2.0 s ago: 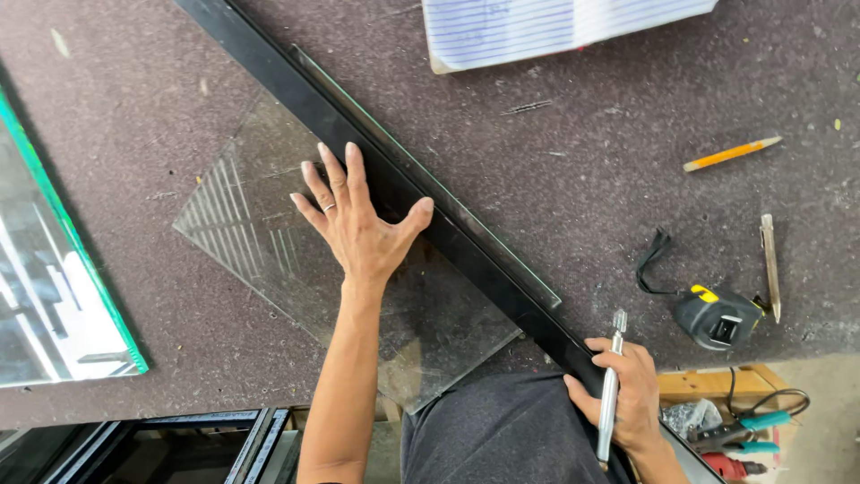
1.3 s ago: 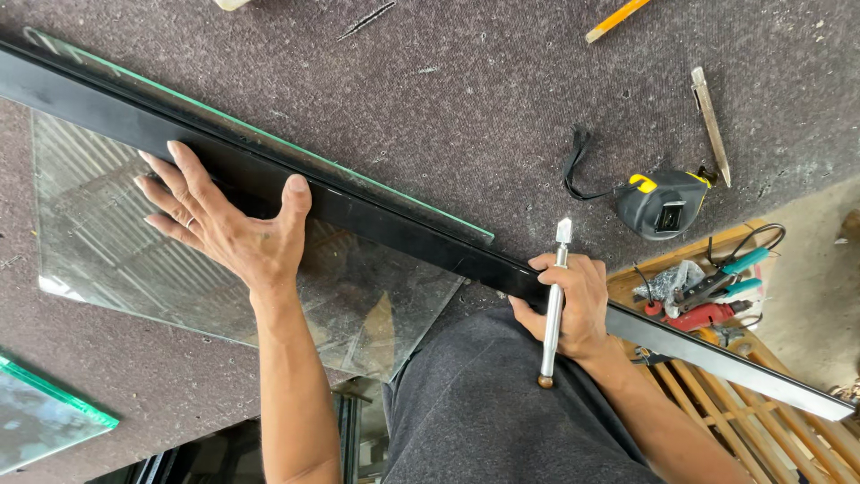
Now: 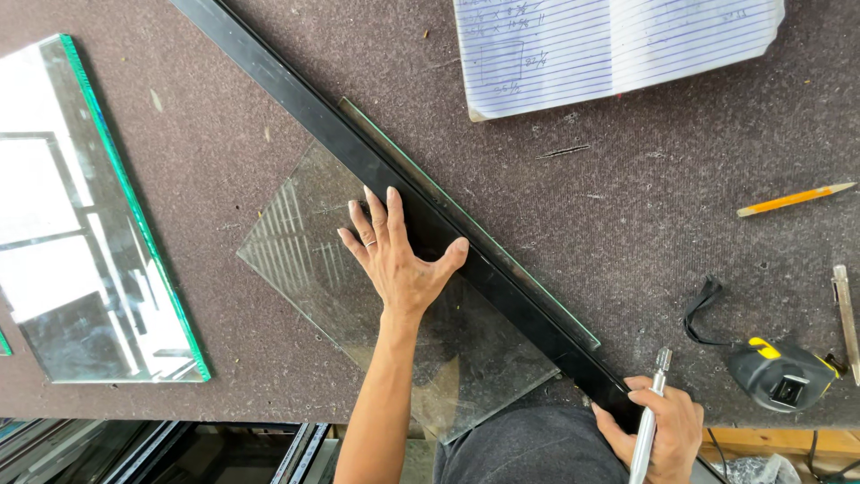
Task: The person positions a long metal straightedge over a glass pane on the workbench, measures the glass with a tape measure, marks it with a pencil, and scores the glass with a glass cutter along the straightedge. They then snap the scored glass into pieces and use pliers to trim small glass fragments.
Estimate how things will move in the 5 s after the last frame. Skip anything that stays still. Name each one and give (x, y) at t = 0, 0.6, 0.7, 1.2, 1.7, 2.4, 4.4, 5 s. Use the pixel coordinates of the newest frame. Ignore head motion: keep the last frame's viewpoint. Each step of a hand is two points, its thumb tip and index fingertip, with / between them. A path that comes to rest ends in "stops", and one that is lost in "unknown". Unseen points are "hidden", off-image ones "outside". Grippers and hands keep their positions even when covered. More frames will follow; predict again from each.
long black metal straightedge: (464, 255) (456, 251) (457, 251) (499, 297) (502, 296) (498, 296) (453, 263) (487, 296)
silver glass cutter: (648, 423) (647, 427) (648, 427) (644, 443) (647, 432) (717, 378) (388, 119) (696, 436)
left hand: (468, 242)/(390, 191) (468, 243)/(391, 192) (468, 243)/(391, 191) (462, 248)/(387, 204) (502, 288)/(409, 205) (509, 286)/(424, 201) (526, 279)/(451, 190) (525, 280)/(438, 193)
right hand: (598, 406)/(636, 392) (599, 409)/(636, 395) (598, 409)/(636, 394) (592, 416)/(631, 402) (594, 409)/(632, 393) (698, 362)/(655, 320) (347, 106)/(366, 116) (664, 388)/(662, 384)

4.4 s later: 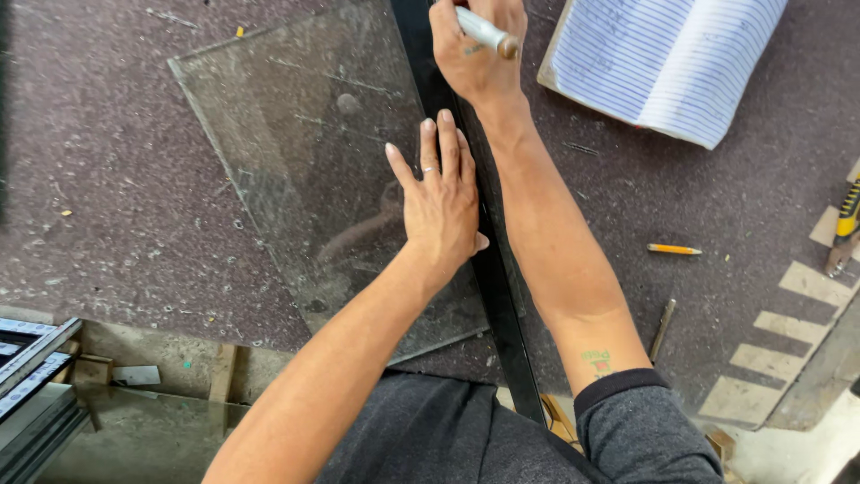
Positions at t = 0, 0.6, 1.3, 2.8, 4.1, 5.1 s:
long black metal straightedge: (464, 195) (476, 225) (473, 148) (744, 268) stops
silver glass cutter: (477, 27) (562, 387) (549, 393) (698, 294) stops
dusty rectangular glass pane: (343, 181) (343, 181) (343, 181) (360, 172) (373, 303) (471, 327)
left hand: (478, 243)/(459, 133) (478, 243)/(448, 129) (460, 346)/(453, 306) (348, 314)/(344, 321) (200, 211)/(208, 204) (447, 326)/(451, 276)
right hand: outside/(449, 8) (547, 357)/(545, 355) (531, 403)/(562, 388) (456, 232)/(471, 195) (377, 402)/(404, 389) (446, 413)/(449, 406)

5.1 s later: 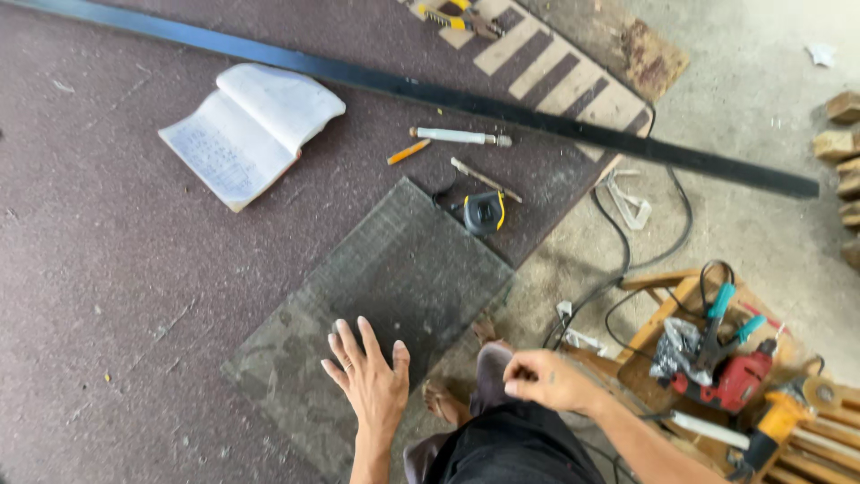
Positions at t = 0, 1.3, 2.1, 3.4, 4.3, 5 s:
long black metal straightedge: (443, 97) (443, 97) (376, 34) hidden hidden (391, 97)
pliers with thick yellow-and-black handles: (457, 17) (843, 150) (674, 142) outside outside outside
yellow cigarette pack: hidden hidden hidden (395, 7) (489, 2) outside
left hand: (400, 343)/(357, 319) (343, 319)/(318, 310) (565, 119)/(530, 110) (459, 20)/(448, 31) (504, 10)/(483, 30) (748, 20)/(781, 39)
right hand: (511, 390)/(511, 384) outside (710, 123)/(698, 125) (556, 5)/(542, 24) (537, 1)/(536, 5) (743, 9)/(736, 8)

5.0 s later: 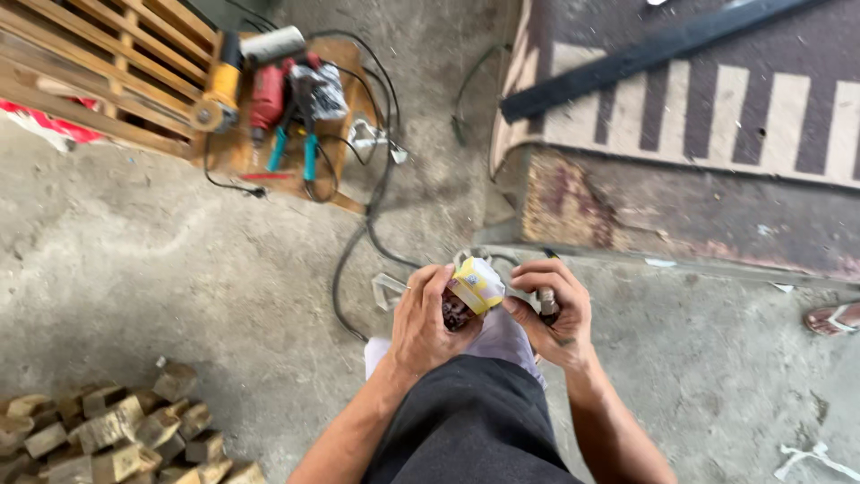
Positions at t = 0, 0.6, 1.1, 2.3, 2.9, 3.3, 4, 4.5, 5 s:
pliers with thick yellow-and-black handles: (547, 302) (441, 116) outside outside outside outside outside outside outside
yellow cigarette pack: (470, 292) (409, 96) outside outside outside outside stops
left hand: (480, 315)/(449, 260) (404, 130)/(401, 89) (432, 17)/outside outside outside outside outside outside outside
right hand: (501, 298)/(513, 281) (418, 116)/(420, 103) outside outside outside outside outside outside outside

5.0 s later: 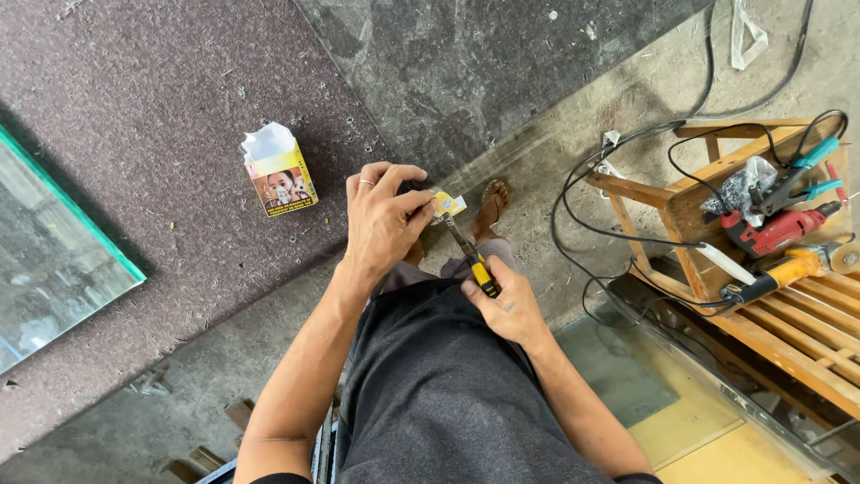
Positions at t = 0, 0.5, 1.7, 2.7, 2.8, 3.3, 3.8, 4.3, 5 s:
pliers with thick yellow-and-black handles: (473, 258) (469, 254) (466, 257) (465, 243) (468, 242) (468, 241) (479, 265) (541, 255) (539, 91)
small yellow-and-white cardboard scrap: (447, 206) (443, 195) (440, 197) (439, 192) (440, 192) (441, 195) (443, 215) (509, 179) (473, 25)
left hand: (434, 206)/(432, 196) (434, 203)/(434, 199) (422, 189)/(425, 182) (441, 153)/(432, 146) (449, 77)/(438, 39) (450, 55)/outside (450, 47)/outside (441, 154)/(437, 139) (456, 50)/(447, 37)
right hand: (463, 283)/(487, 283) (458, 278)/(466, 275) (453, 274)/(465, 281) (460, 265)/(479, 249) (461, 268)/(472, 263) (468, 272)/(468, 257) (476, 283)/(476, 269) (524, 276)/(548, 242) (513, 130)/(533, 113)

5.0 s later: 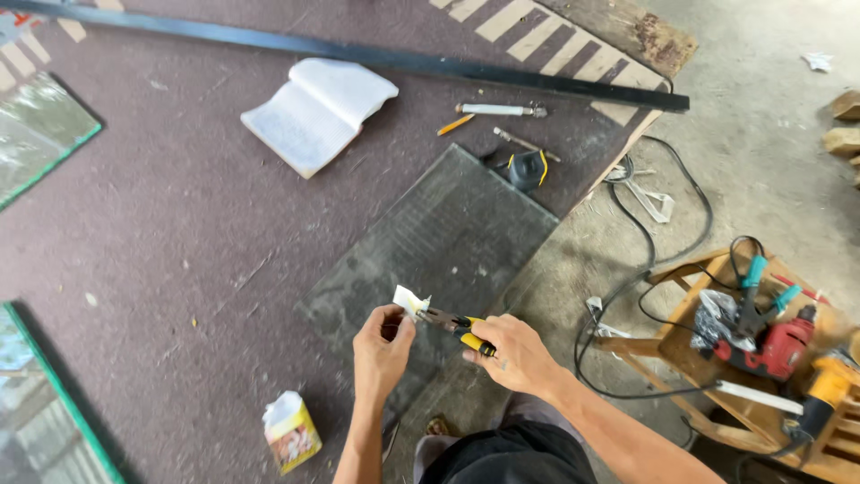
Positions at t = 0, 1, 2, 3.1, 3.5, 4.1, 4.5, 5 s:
pliers with thick yellow-and-black handles: (461, 329) (472, 184) (500, 31) (503, 37) (503, 37) (503, 37) (503, 37) hidden
small yellow-and-white cardboard scrap: (410, 302) (421, 170) (428, 112) (428, 112) (428, 112) (428, 112) (419, 145) (397, 339)
rusty pliers with worn yellow handles: hidden hidden hidden hidden (422, 24) (407, 32) outside (609, 249)
small glass fragment: hidden (434, 183) hidden hidden (527, 133) stops
left hand: (407, 316)/(400, 309) (434, 185)/(418, 184) (434, 169)/(423, 174) (531, 133)/(524, 133) (507, 197)/(496, 192) (424, 141)/(407, 114) (431, 162)/(420, 152) (409, 357)/(399, 346)
right hand: (462, 355)/(472, 338) (487, 209)/(486, 194) (503, 58)/(506, 46) outside outside (409, 35)/(396, 25) outside (633, 273)/(613, 260)

